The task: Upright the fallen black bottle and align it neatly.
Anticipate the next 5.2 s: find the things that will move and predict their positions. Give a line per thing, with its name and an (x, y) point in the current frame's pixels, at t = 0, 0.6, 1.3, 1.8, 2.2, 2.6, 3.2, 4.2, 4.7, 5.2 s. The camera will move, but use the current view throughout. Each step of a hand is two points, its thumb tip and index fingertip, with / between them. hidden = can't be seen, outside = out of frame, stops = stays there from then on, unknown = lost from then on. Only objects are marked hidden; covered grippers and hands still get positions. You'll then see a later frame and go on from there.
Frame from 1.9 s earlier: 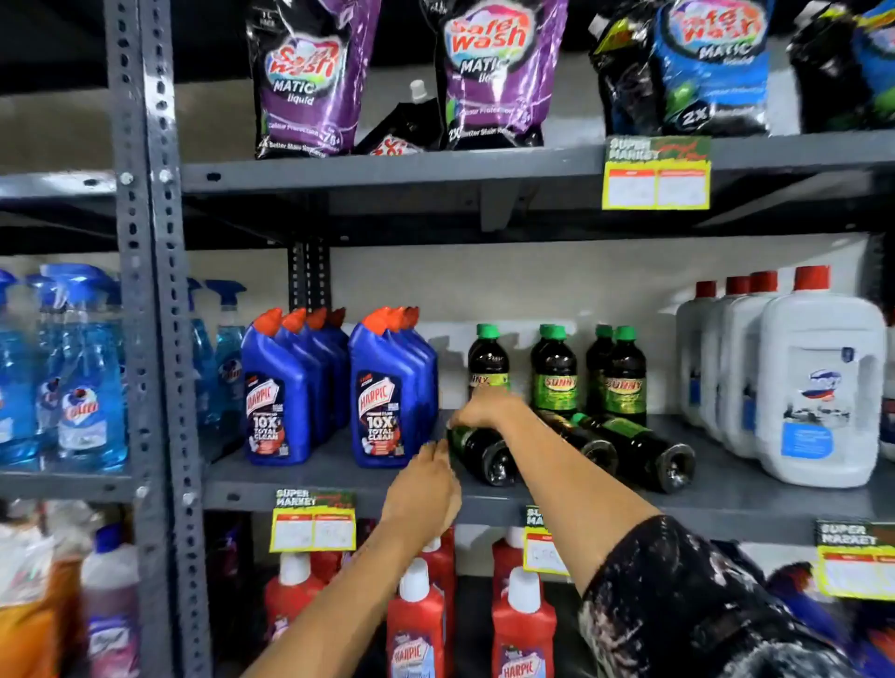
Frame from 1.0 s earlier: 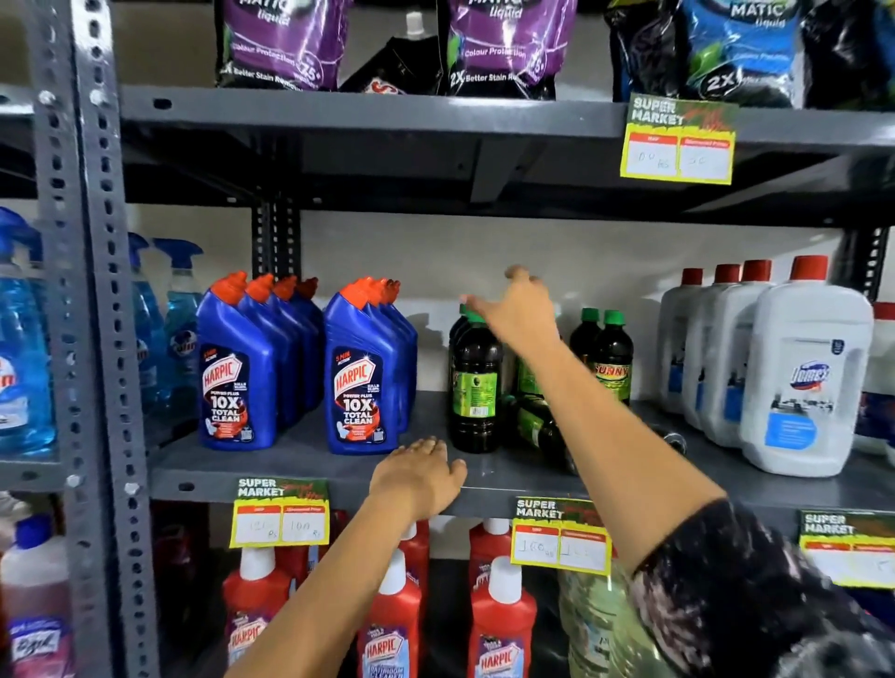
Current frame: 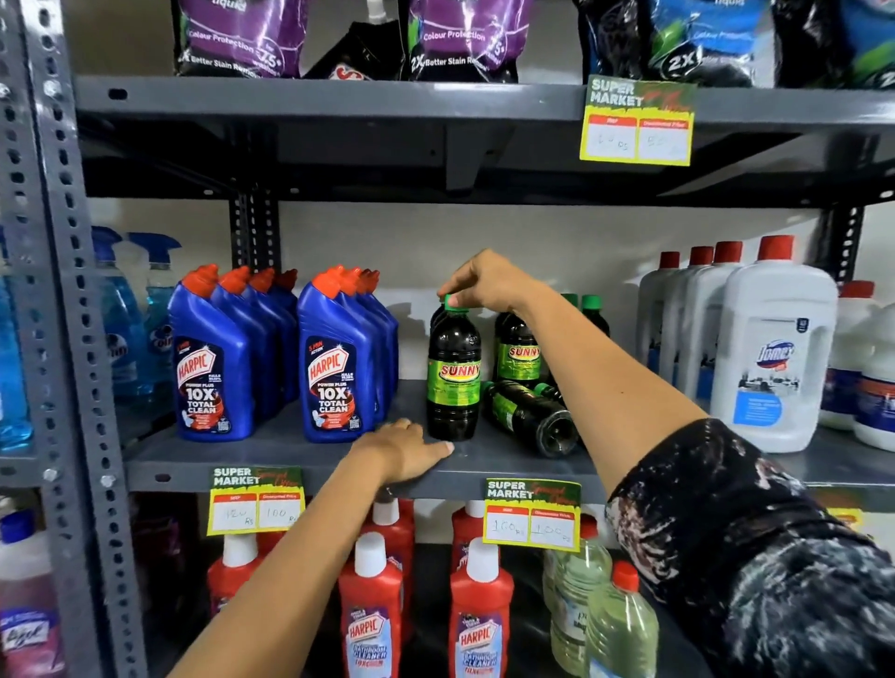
black Sunny bottle with green cap: (531, 417) (526, 417) (541, 373) stops
black Sunny bottle with green cap: (615, 421) (615, 421) (615, 421) (615, 421) (615, 421) (615, 421) (627, 375) stops
left hand: (450, 443)/(417, 424) (458, 447)/(417, 420) (459, 448)/(418, 422) (448, 445)/(420, 453) (537, 454)/(503, 441) (539, 454)/(500, 426) (550, 453)/(507, 424) stops
right hand: (450, 305)/(442, 294) (488, 404)/(516, 356) (521, 299)/(564, 280) (523, 302)/(530, 288) (547, 307)/(532, 283) (558, 319)/(548, 298) (581, 384)/(626, 350) (617, 299)/(632, 279) (629, 310)/(612, 292) (634, 310)/(614, 286)

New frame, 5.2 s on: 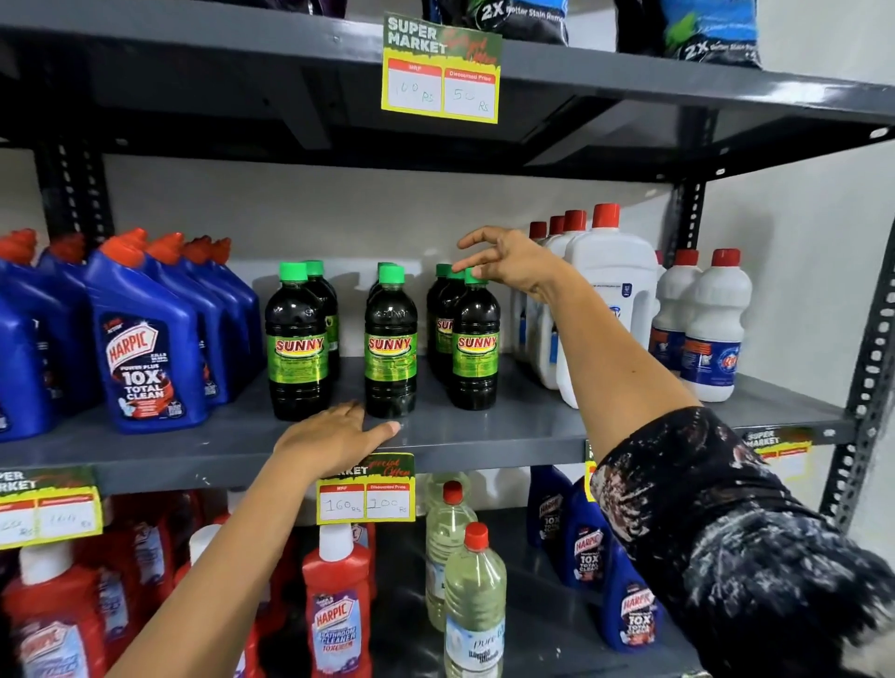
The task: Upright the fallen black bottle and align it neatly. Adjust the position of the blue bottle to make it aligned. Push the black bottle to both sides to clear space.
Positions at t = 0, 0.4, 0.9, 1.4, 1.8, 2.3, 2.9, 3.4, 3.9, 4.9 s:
blue Harpic bottle: (14, 356) (14, 356) outside outside outside outside stops
left hand: (398, 422)/(361, 398) (331, 402)/(332, 397) (33, 412)/outside (53, 416)/outside (50, 416)/outside (80, 405)/outside (325, 412)/(285, 377) (325, 412)/(293, 376) (318, 379)/(251, 334) (418, 406)/(347, 358)
right hand: (479, 278)/(463, 253) (462, 259)/(444, 246) (133, 415)/(198, 349) (92, 413)/(203, 348) (94, 414)/(209, 354) (203, 423)/(252, 398) (362, 411)/(428, 362) (368, 411)/(413, 372) (397, 417)/(424, 387) (444, 409)/(481, 365)

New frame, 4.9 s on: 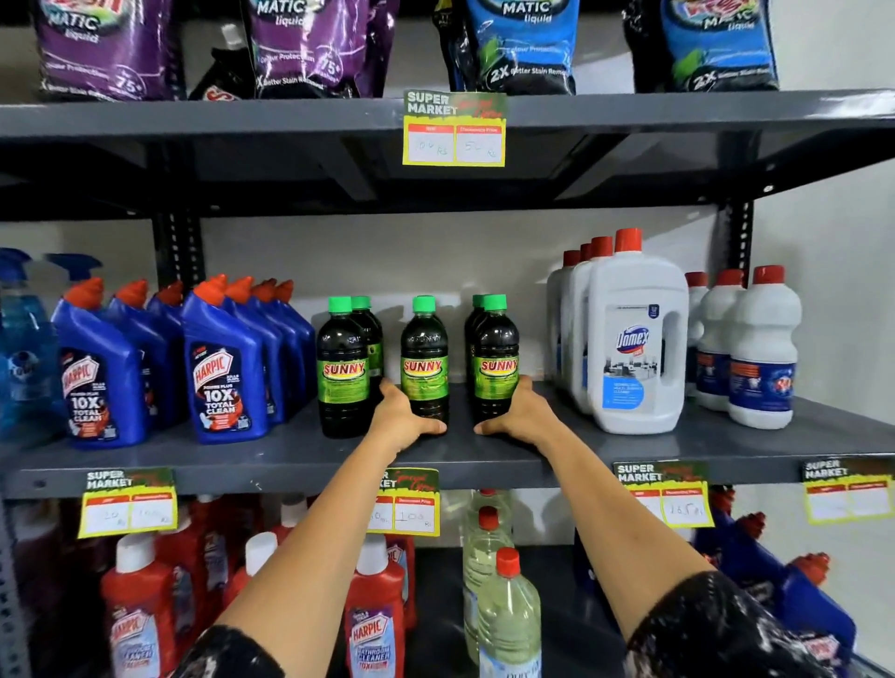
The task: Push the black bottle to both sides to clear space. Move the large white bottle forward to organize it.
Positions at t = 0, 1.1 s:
left hand: (447, 427)/(384, 382) (639, 421)/(616, 394)
right hand: (473, 430)/(511, 389) (728, 412)/(780, 395)

